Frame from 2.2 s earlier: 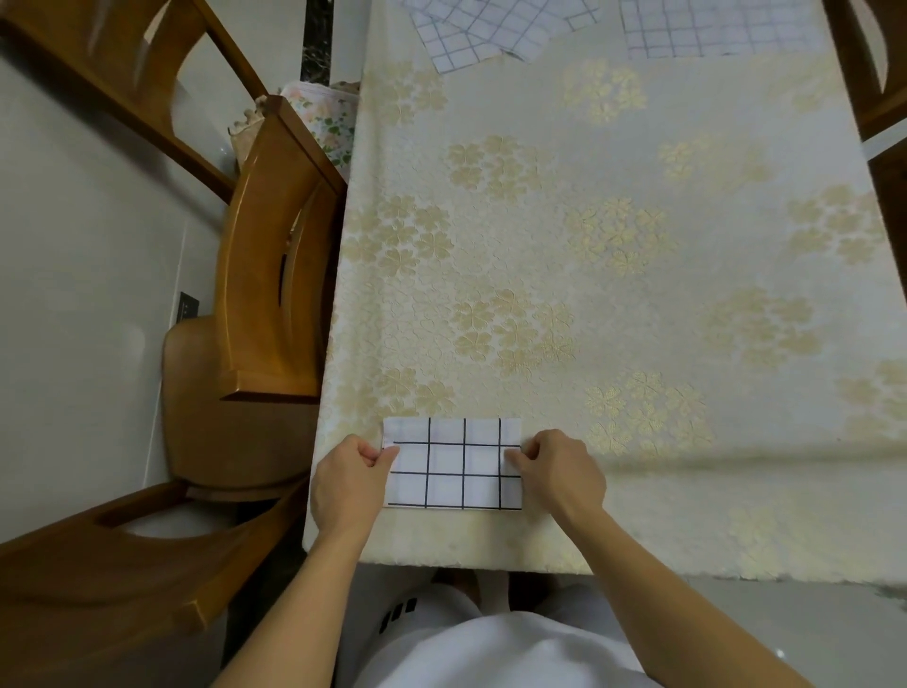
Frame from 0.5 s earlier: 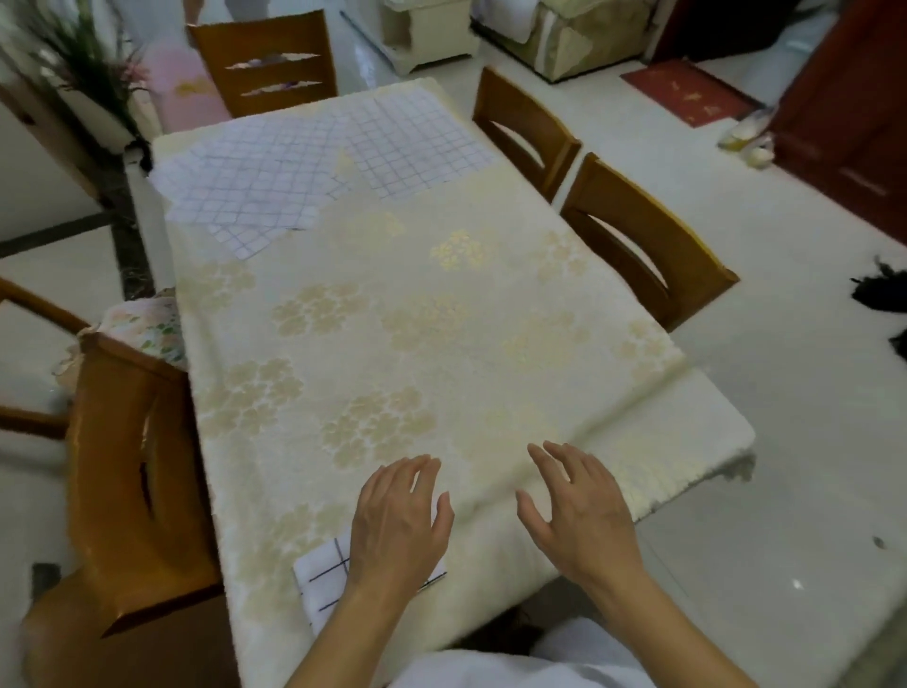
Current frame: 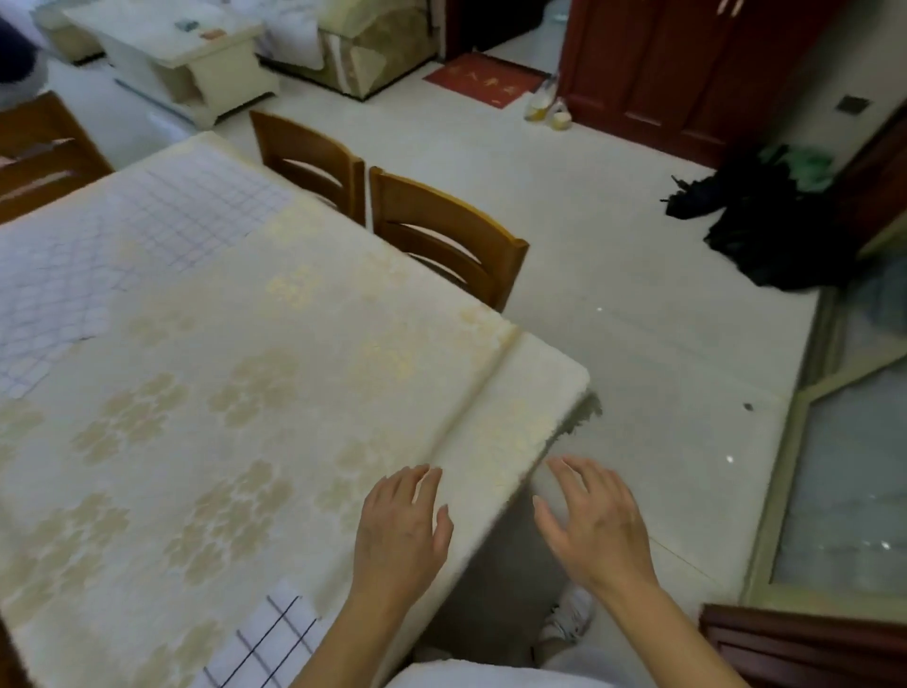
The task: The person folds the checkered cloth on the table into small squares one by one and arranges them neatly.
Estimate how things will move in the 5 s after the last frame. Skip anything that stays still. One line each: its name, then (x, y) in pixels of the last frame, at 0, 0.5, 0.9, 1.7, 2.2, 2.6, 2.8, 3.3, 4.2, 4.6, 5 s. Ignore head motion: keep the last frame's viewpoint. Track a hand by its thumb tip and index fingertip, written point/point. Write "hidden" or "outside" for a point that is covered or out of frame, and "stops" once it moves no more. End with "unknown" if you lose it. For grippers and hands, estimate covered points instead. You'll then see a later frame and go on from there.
left hand: (444, 523)/(436, 484) (651, 429)/(632, 407) (693, 382)/(675, 360) (634, 217)/(620, 211) (597, 170)/(579, 169) (570, 129)/(549, 136) (546, 128)/(526, 135) (447, 116)/(431, 121) (337, 90)/(323, 97) (305, 81)/(296, 90) (272, 106)/(260, 116)
right hand: (541, 502)/(554, 470) (743, 441)/(742, 423) (782, 393)/(778, 381) (702, 205)/(697, 205) (642, 153)/(634, 155) (600, 116)/(588, 119) (569, 112)/(557, 116) (466, 93)/(457, 96) (347, 75)/(339, 82) (302, 70)/(290, 78) (264, 93)/(249, 99)

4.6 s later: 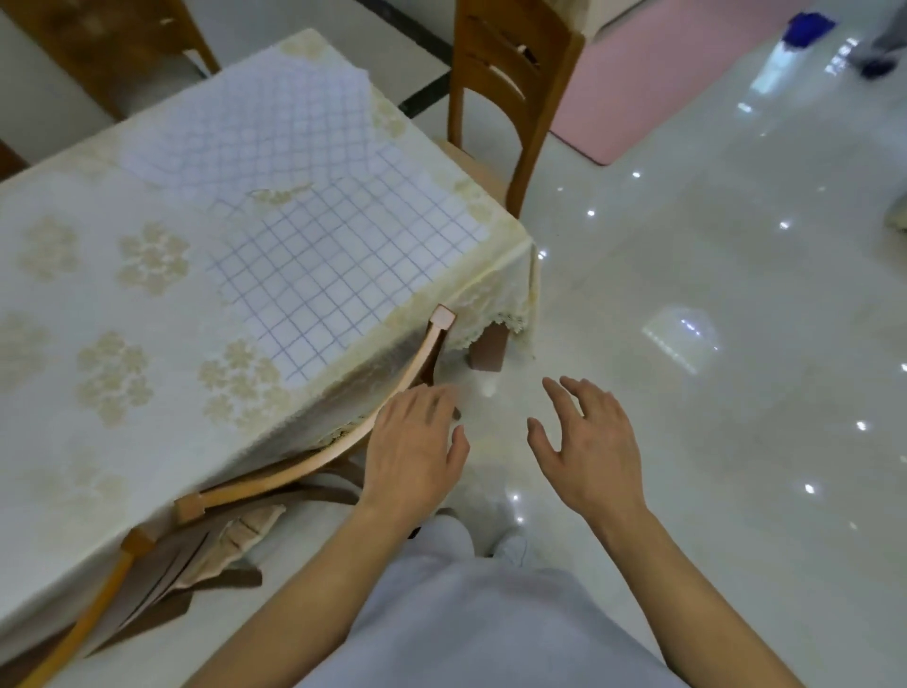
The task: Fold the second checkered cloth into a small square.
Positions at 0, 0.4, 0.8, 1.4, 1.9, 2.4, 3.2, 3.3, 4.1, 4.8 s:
white checkered cloth: (347, 262) (347, 262) (347, 262) (346, 253) (351, 259) (361, 275) stops
left hand: (454, 428)/(450, 406) (377, 359)/(365, 338) (328, 299)/(318, 289) (341, 325)/(320, 301) (367, 334)/(340, 306) (369, 363)/(351, 329) (343, 356)/(351, 355) (340, 355)/(352, 358) (288, 303)/(291, 309) (260, 273)/(264, 272)
right hand: (538, 421)/(554, 390) (477, 339)/(483, 312) (430, 254)/(436, 239) (397, 249)/(394, 233) (422, 289)/(397, 265) (437, 309)/(409, 284) (466, 301)/(429, 292) (468, 302)/(431, 291) (390, 223)/(380, 228) (356, 199)/(347, 197)

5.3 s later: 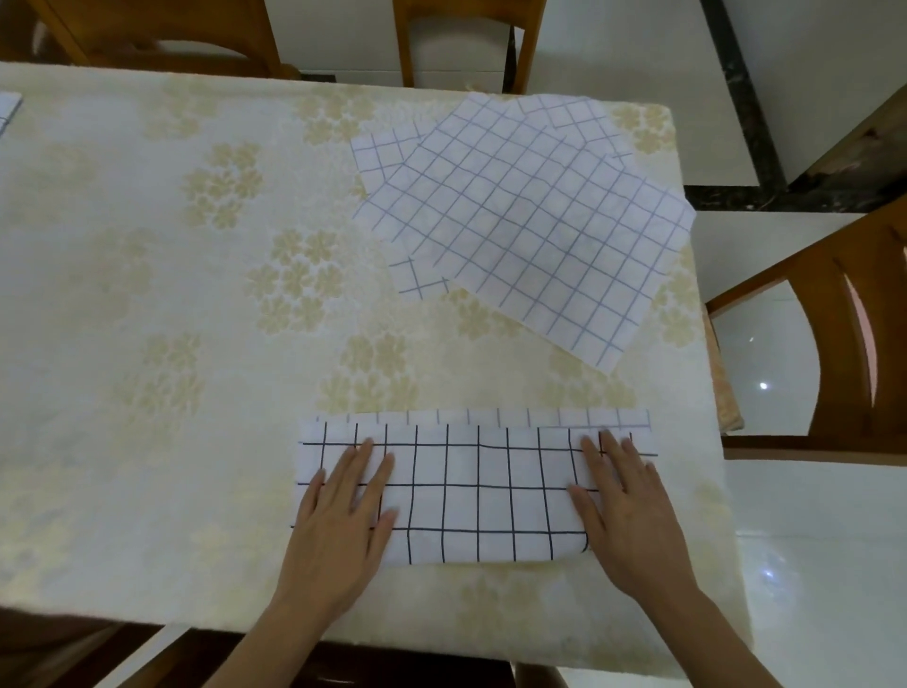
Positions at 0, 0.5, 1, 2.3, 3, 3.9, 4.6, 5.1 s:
white checkered cloth: (479, 488) (478, 483) (478, 481) (480, 466) (472, 450) (470, 437) stops
left hand: (390, 510)/(383, 458) (382, 509)/(369, 456) (454, 564)/(443, 483) (486, 494)/(467, 434) (473, 456)/(455, 401) (461, 437)/(442, 384) (452, 453)/(431, 396) (443, 456)/(430, 399)
right hand: (579, 487)/(590, 442) (577, 463)/(601, 409) (587, 544)/(599, 462) (578, 462)/(597, 401) (586, 401)/(586, 370) (553, 422)/(571, 365) (482, 434)/(508, 369) (511, 437)/(538, 377)

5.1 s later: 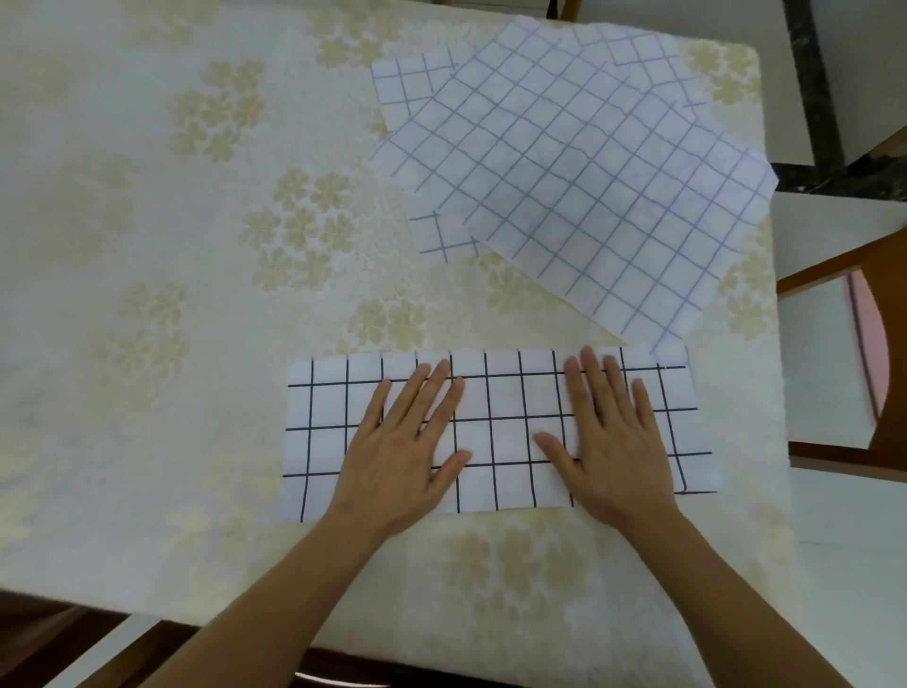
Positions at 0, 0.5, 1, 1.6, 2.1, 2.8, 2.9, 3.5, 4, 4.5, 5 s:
white checkered cloth: (493, 430) (493, 429) (494, 429) (481, 457) (451, 458) (450, 444) (451, 443) (349, 479) (350, 496) (419, 501) (486, 473)
left hand: (464, 448)/(451, 380) (412, 431)/(396, 366) (397, 425)/(378, 361) (288, 497)/(260, 466) (285, 491)/(265, 472) (294, 482)/(273, 487) (296, 489)/(279, 489) (155, 517)/(138, 516) (196, 556)/(179, 536) (380, 561)/(355, 493) (555, 525)/(533, 482)
right hand: (544, 432)/(581, 364) (608, 426)/(657, 362) (610, 429)/(655, 364) (378, 408)/(348, 379) (305, 438)/(274, 430) (306, 441)/(289, 437) (309, 447)/(285, 440) (185, 452)/(168, 451) (204, 439)/(182, 462) (400, 428)/(356, 450) (556, 428)/(512, 444)

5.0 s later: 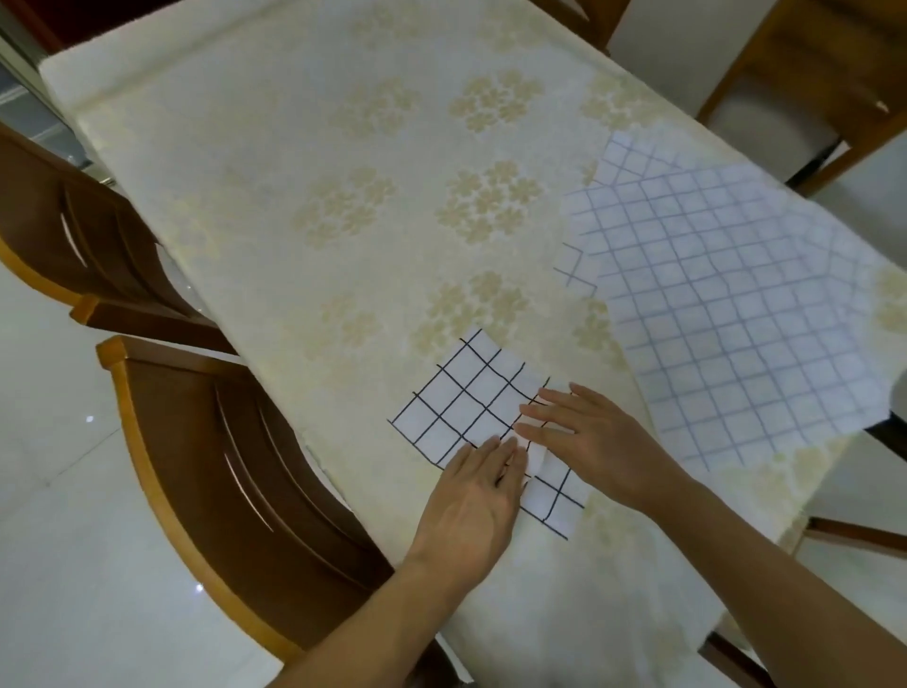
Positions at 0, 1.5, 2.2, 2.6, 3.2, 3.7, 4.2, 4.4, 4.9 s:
white checkered cloth: (490, 430) (510, 421) (572, 411) (589, 411) (599, 415) (601, 417) (590, 415) stops
left hand: (511, 492)/(517, 458) (501, 454)/(515, 399) (524, 454)/(556, 401) (538, 447)/(578, 403) (562, 454)/(608, 418) (601, 463)/(606, 419) (581, 422)/(575, 365) (579, 419)/(576, 362) (567, 412)/(562, 355)
right hand: (558, 444)/(522, 425) (589, 420)/(535, 384) (645, 452)/(610, 390) (696, 451)/(644, 386) (703, 442)/(658, 393) (634, 417)/(638, 381) (608, 419)/(646, 373) (600, 410)/(639, 367) (603, 425)/(652, 378)

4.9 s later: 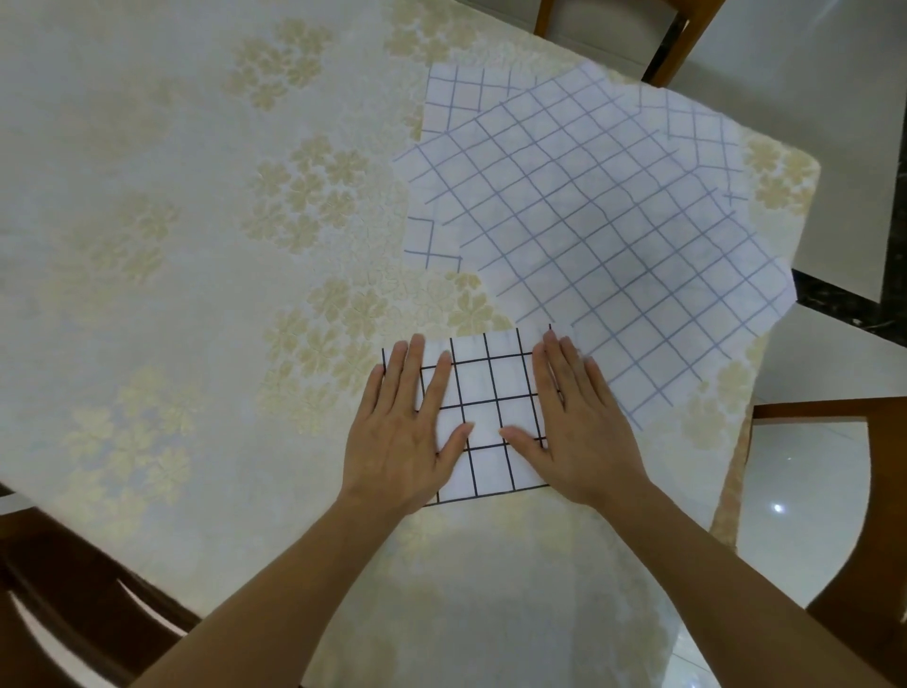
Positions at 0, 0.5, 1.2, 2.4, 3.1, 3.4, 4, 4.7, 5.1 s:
white checkered cloth: (486, 417) (483, 416) (487, 408) (279, 424) (297, 427) (283, 418) (215, 406) (249, 404) (269, 401)
left hand: (464, 421)/(438, 355) (423, 443)/(395, 379) (419, 486)/(451, 422) (180, 399)/(184, 363) (216, 418)/(203, 391) (209, 402)/(197, 372) (115, 432)/(128, 354) (219, 471)/(232, 396) (273, 473)/(274, 418)
right hand: (507, 422)/(546, 347) (482, 480)/(493, 393) (492, 474)/(484, 417) (268, 368)/(225, 337) (259, 367)/(230, 357) (230, 356)/(219, 351) (232, 338)/(177, 339) (349, 369)/(274, 372) (346, 376)/(291, 361)

